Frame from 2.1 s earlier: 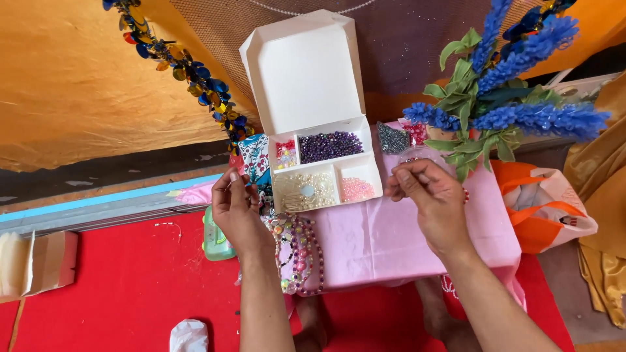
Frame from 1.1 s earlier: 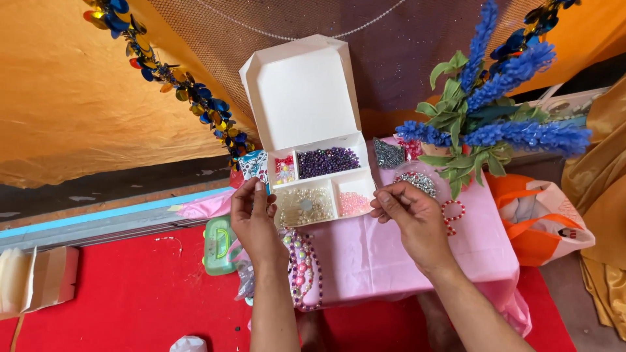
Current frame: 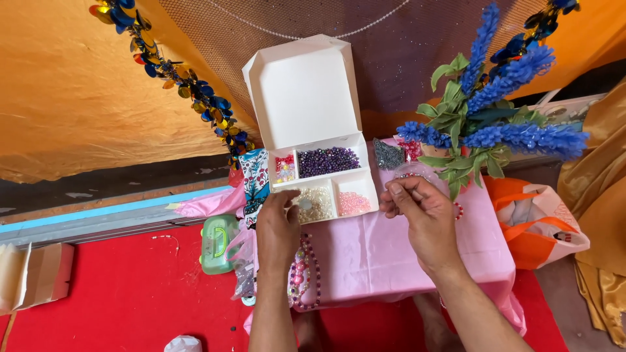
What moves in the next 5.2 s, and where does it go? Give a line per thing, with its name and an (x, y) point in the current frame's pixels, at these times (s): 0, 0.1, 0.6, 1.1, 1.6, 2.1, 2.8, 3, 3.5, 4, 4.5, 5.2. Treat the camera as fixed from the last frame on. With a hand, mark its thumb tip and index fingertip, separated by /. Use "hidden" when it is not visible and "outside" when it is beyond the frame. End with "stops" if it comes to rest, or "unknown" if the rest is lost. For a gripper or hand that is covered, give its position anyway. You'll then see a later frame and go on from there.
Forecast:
round white striped disc bead: hidden hidden hidden hidden hidden hidden (341, 184) (343, 186) (342, 186) (344, 187) (350, 191) (351, 191)
left hand: (296, 205)/(298, 191) (297, 212)/(306, 198) (305, 218)/(311, 212) (284, 212)/(290, 198) (294, 222)/(291, 208) (302, 223)/(298, 212) (336, 190)/(328, 179) (338, 192)/(331, 180) (337, 193)/(329, 181) (342, 193)/(334, 181) (351, 197)/(342, 184) (349, 199)/(339, 188)
right hand: (395, 185)/(388, 185) (395, 186)/(388, 186) (395, 188)/(388, 189) (395, 189)/(388, 189) (391, 190)/(385, 190) (382, 192)/(375, 191) (370, 194)/(364, 194) (373, 191)/(367, 193) (376, 194)/(372, 198) (373, 195)/(370, 199) (370, 199)/(367, 196) (372, 197)/(372, 191)

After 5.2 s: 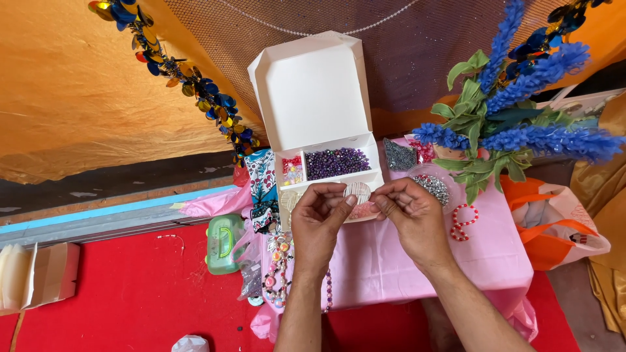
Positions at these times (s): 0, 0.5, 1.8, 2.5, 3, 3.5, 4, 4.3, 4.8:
round white striped disc bead: (358, 193) (358, 195) (360, 193) (365, 194) (369, 196) (369, 197) (370, 198) (372, 196) (370, 202)
thin clear beading string: (370, 199) (373, 199) (374, 199) (378, 196) hidden hidden hidden hidden (351, 199)
left hand: (354, 199)/(344, 187) (354, 201)/(343, 189) (357, 201)/(345, 189) (362, 204)/(351, 189) (362, 205)/(354, 191) (355, 202)/(354, 195) (353, 200)/(356, 202) (355, 200)/(358, 201) (318, 189)/(320, 187)

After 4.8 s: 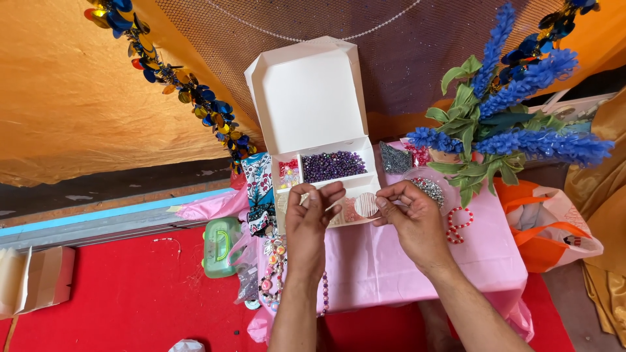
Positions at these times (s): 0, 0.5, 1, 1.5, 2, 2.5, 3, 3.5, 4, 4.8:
round white striped disc bead: (366, 204) (366, 226) (367, 230) (365, 231) (364, 230) (363, 230) (361, 232) (362, 232) hidden hidden
thin clear beading string: (347, 201) (319, 207) (347, 220) (351, 206) (353, 206) (355, 208) (349, 233) (350, 227) (337, 221) (314, 151)
left hand: (314, 191)/(317, 189) (229, 195)/(229, 190) (316, 191)/(323, 175) (343, 189)/(338, 167) (349, 188)/(324, 166) (355, 197)/(339, 166) (353, 213)/(344, 182) (353, 199)/(339, 170) (294, 181)/(278, 175) (293, 93)/(262, 69)
right hand: (381, 198)/(379, 194) (377, 217)/(375, 210) (371, 226)/(367, 216) (358, 206)/(354, 198) (355, 203)/(350, 201) (358, 202)/(356, 207) (354, 221)/(353, 222) (351, 216)/(352, 217) (361, 238)/(357, 240) (351, 244)/(337, 247)

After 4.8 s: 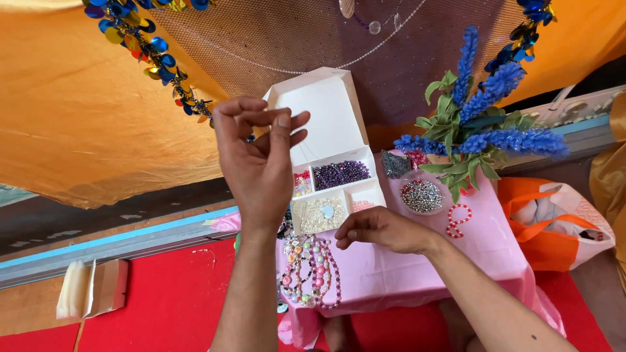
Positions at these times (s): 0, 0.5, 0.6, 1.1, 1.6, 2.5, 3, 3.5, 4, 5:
round white striped disc bead: hidden hidden (386, 255) (369, 250) (387, 255) (389, 327) (403, 310) (383, 269) (374, 260) hidden
thin clear beading string: (308, 156) (298, 124) (297, 120) (319, 100) (325, 96) (304, 117) (320, 135) (334, 111) (318, 169) outside
left hand: (282, 117)/(260, 104) outside outside outside (172, 80)/(144, 81) (91, 16)/(79, 14) unknown
right hand: (351, 233)/(339, 236) (363, 247)/(351, 250) (365, 250)/(353, 252) (366, 250)/(355, 251) (375, 267)/(362, 250) (383, 324)/(369, 311) (396, 301)/(386, 290) (378, 278)/(370, 255) (414, 299)/(418, 265) outside

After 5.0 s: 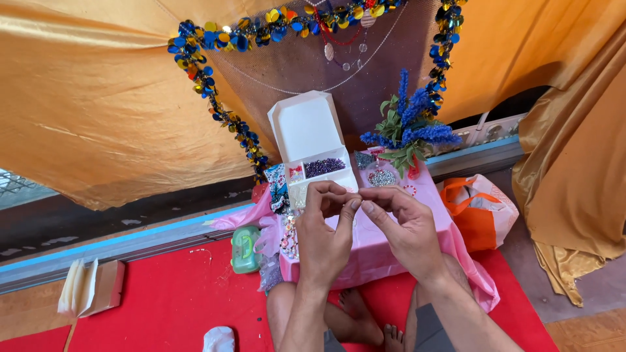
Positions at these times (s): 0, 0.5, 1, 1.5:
thin clear beading string: (356, 210) (358, 203) (348, 193) (352, 211)
left hand: (358, 199)/(343, 192) (355, 210)/(351, 192) (347, 204)/(341, 184) (353, 218)/(337, 202)
right hand: (363, 206)/(359, 194) (366, 208)/(359, 201) (355, 198)/(349, 196) (360, 215)/(353, 208)

